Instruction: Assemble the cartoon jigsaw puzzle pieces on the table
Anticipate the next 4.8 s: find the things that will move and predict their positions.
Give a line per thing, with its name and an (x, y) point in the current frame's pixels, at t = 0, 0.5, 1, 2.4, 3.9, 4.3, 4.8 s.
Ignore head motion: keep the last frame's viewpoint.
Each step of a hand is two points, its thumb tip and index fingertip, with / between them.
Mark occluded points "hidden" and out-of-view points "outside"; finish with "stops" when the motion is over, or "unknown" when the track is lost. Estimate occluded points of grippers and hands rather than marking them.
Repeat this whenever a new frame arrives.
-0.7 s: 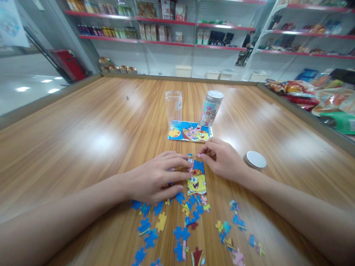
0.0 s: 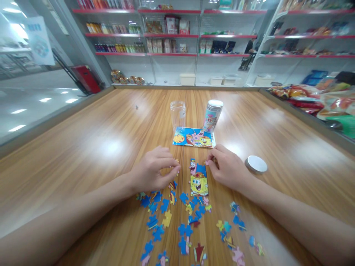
pink patterned puzzle piece: hidden (177, 173) (177, 173) (177, 173) hidden (179, 172) (185, 168)
left hand: (178, 167)/(178, 170) (167, 151)/(166, 154) (175, 171)/(174, 170) (169, 169)/(164, 168) (171, 179)/(180, 177) (177, 172)/(178, 172) (189, 171)/(183, 167)

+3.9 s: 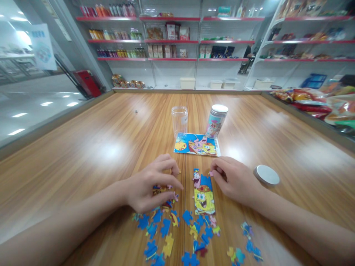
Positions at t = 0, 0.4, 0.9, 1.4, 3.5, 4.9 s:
pink patterned puzzle piece: hidden (182, 184) (188, 178) stops
left hand: (173, 193)/(182, 191) (179, 184)/(180, 183) (192, 183)/(185, 177) (184, 178)/(190, 176) (175, 178)/(176, 176) (165, 151)/(163, 161)

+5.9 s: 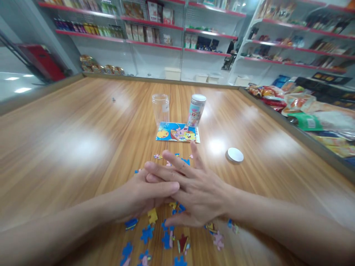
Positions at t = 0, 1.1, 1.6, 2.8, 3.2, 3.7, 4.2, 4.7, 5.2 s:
blue, red and yellow puzzle piece: (233, 225) (233, 225) (233, 225) hidden hidden (200, 178) (198, 175) stops
left hand: (177, 191)/(192, 178) (140, 144)/(144, 147) (146, 149)/(155, 146) unknown
right hand: (166, 227)/(149, 178) (202, 153)/(192, 153) (204, 168)/(203, 180) (227, 217)/(229, 222) (228, 215)/(230, 224) (197, 176)/(204, 174) (196, 168)/(209, 168) (192, 179)/(200, 180) (179, 229)/(172, 220)

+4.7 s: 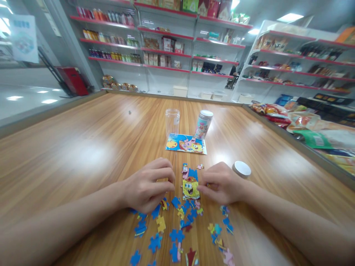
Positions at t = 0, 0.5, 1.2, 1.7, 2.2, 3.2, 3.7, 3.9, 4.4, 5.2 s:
left hand: (165, 190)/(173, 193) (164, 200)/(177, 201) (161, 203)/(174, 204) (163, 204)/(177, 204) (168, 200)/(184, 202) (170, 200)/(185, 200) (171, 197)/(185, 198) (170, 197)/(187, 198) (171, 196)/(189, 194) (171, 197)/(188, 195)
right hand: (200, 190)/(208, 191) (187, 242)/(179, 232) outside outside outside (190, 250)/(191, 249) (197, 212)/(194, 214) (205, 200)/(206, 204) (213, 205)/(219, 211) (210, 188)/(218, 190)

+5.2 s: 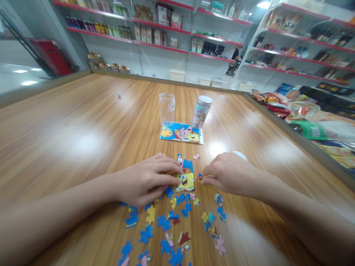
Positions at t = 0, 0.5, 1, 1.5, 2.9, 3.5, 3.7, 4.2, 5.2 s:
blue, red and yellow puzzle piece: (201, 177) (203, 182) (202, 198) stops
left hand: (165, 187)/(182, 186) (165, 186)/(182, 186) (166, 187)/(183, 186) (166, 186)/(184, 186) (156, 159)/(166, 162) (166, 185)/(172, 189) (150, 148)/(150, 151) (137, 136)/(116, 139) (141, 205)/(145, 204)
right hand: (205, 178)/(213, 180) (213, 184)/(215, 187) (225, 200)/(222, 188) (224, 195)/(225, 189) unknown

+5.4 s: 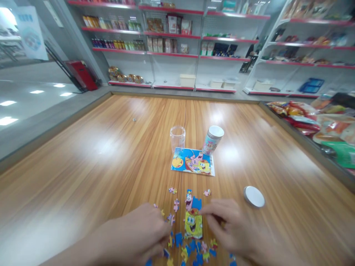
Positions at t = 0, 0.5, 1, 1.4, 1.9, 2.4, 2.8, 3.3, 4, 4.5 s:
blue edge puzzle piece: hidden (190, 201) (198, 195) (197, 195) (197, 192) stops
left hand: (158, 248)/(158, 249) (186, 201)/(188, 203) (180, 212)/(195, 211) (178, 213)/(194, 212) (176, 208)/(193, 207) (165, 172)/(150, 178) (167, 190)/(151, 185) (167, 189)/(153, 186) (171, 187)/(158, 186) (166, 167)/(152, 168)
right hand: (208, 216)/(201, 220) (198, 199)/(194, 199) (202, 193)/(202, 196) (202, 192)/(202, 196) (205, 196)/(200, 191) (219, 188)/(234, 191) (219, 191)/(235, 194) (216, 191)/(233, 195) (215, 191)/(232, 195) (213, 185)/(228, 190)

